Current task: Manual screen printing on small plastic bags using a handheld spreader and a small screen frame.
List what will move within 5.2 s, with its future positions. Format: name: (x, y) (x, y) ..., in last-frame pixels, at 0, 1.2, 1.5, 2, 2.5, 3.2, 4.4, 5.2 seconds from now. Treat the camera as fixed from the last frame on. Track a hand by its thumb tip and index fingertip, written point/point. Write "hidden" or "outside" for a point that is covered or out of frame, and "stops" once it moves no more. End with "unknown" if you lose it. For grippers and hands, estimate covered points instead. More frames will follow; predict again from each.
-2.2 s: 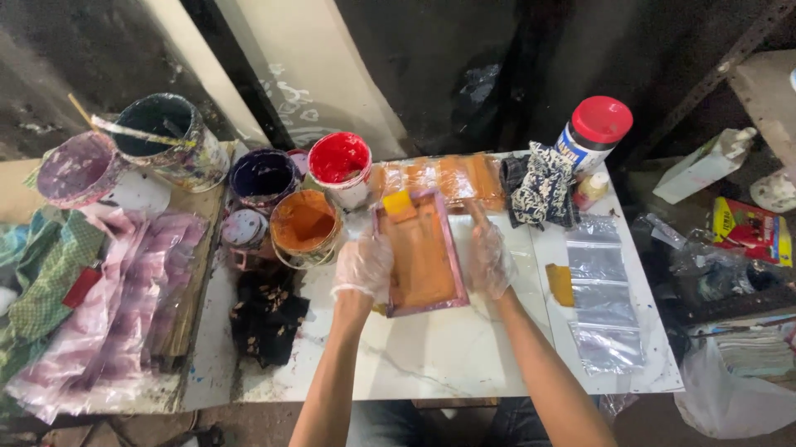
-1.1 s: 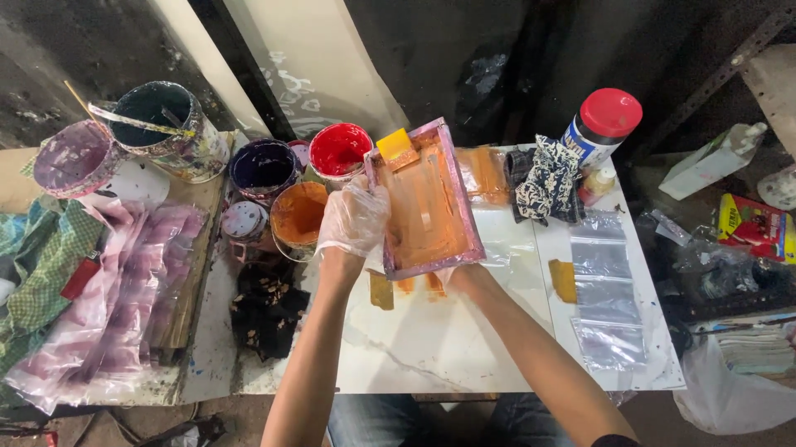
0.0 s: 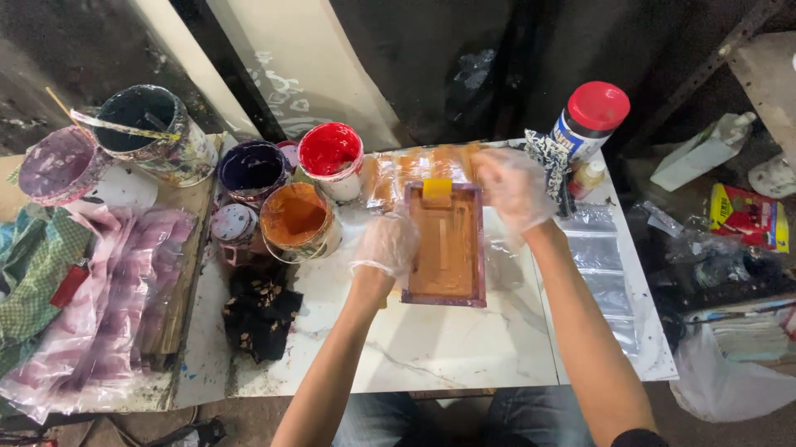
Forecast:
small purple screen printing frame: (444, 245) (448, 246) (446, 260) stops
yellow handheld spreader: (437, 191) (467, 206) (465, 221) (466, 224) (462, 226) (482, 214) (445, 243) (463, 231)
clear plastic bag strip with orange print: (448, 258) hidden hidden hidden (434, 267) (428, 265) hidden hidden
left hand: (409, 233)/(401, 233) (412, 236)/(399, 215) (407, 251)/(398, 225) (405, 260)/(402, 258) (416, 257)/(410, 247) (397, 232)/(394, 222) (427, 236)/(419, 207) (416, 236)/(411, 233)
right hand: (479, 167)/(473, 161) (471, 215)/(470, 208) (472, 225)/(467, 219) (473, 228)/(469, 223) (471, 228)/(467, 222) (489, 222)/(486, 216) (449, 246)/(450, 244) (459, 236)/(466, 239)

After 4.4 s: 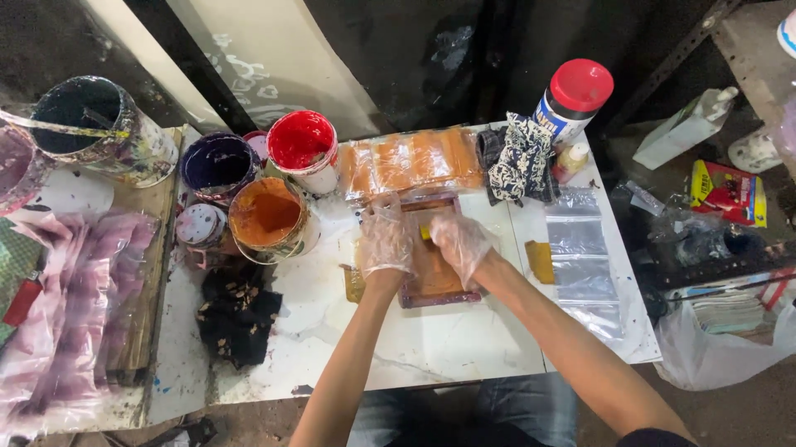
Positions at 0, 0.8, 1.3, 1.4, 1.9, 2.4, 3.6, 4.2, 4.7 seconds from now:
yellow handheld spreader: (428, 232) (446, 220) (446, 220) (445, 220) (442, 219) (437, 227) (430, 221) (434, 285) (437, 279)
left hand: (408, 228)/(399, 197) (396, 229)/(391, 225) (416, 250)/(395, 225) (415, 250)/(395, 225) (392, 212)/(393, 199) (417, 224)/(406, 192) (418, 217)/(404, 205) (417, 221)/(405, 204) (415, 222)/(409, 213)
right hand: (433, 235)/(433, 233) (442, 226)/(449, 228) (444, 226)/(449, 225) (443, 226)/(448, 225) (446, 223)/(448, 222) (439, 224)/(447, 236) (435, 227)/(434, 219) (444, 286)/(449, 282) (444, 280)/(455, 277)

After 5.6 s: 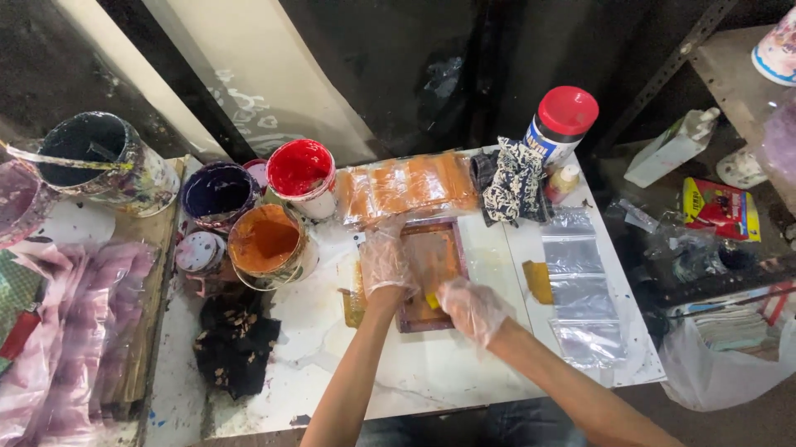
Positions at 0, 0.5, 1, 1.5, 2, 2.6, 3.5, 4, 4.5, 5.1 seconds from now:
yellow handheld spreader: (433, 299) (418, 228) (425, 282) (427, 271) (431, 282) (429, 295) (430, 304) (425, 250) (432, 294) (425, 268)
right hand: (447, 301)/(449, 303) (434, 246)/(430, 240) (433, 285)/(435, 284) (438, 276)/(431, 265) (437, 293)/(438, 280) (437, 293)/(448, 297) (445, 311)/(448, 313) (428, 262)/(430, 256) (446, 301)/(452, 308) (433, 274)/(440, 269)

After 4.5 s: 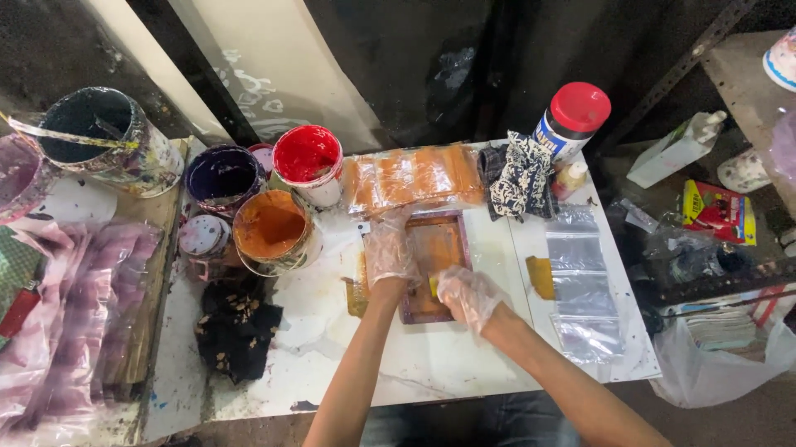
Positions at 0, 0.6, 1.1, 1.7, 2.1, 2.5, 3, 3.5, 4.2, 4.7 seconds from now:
yellow handheld spreader: (435, 286) (429, 259) (423, 218) (431, 295) (432, 229) (436, 275) (434, 283) (422, 226) (430, 281) (429, 268)
right hand: (449, 293)/(455, 300) (438, 265)/(444, 261) (439, 230)/(438, 225) (439, 296)/(442, 304) (435, 233)/(438, 231) (446, 283)/(445, 281) (445, 282)/(453, 288) (440, 240)/(442, 241) (447, 294)/(450, 297) (433, 276)/(438, 275)

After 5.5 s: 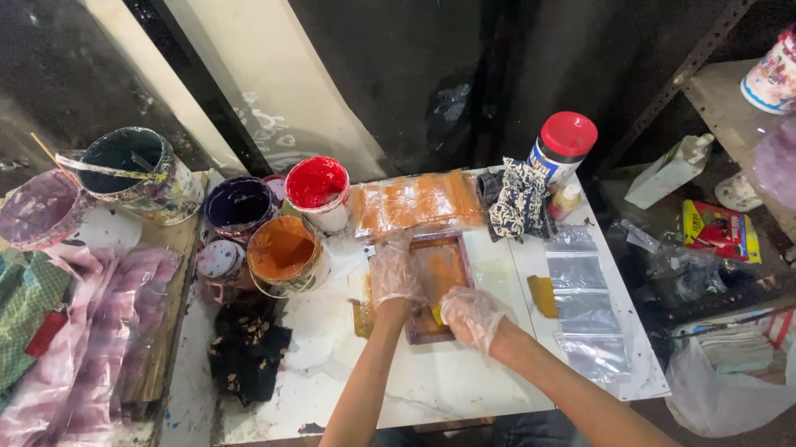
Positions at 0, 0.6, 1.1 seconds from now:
yellow handheld spreader: (438, 314) (434, 285) (425, 246)
right hand: (452, 313)/(458, 320) (442, 285)/(451, 283) (434, 244)/(437, 242)

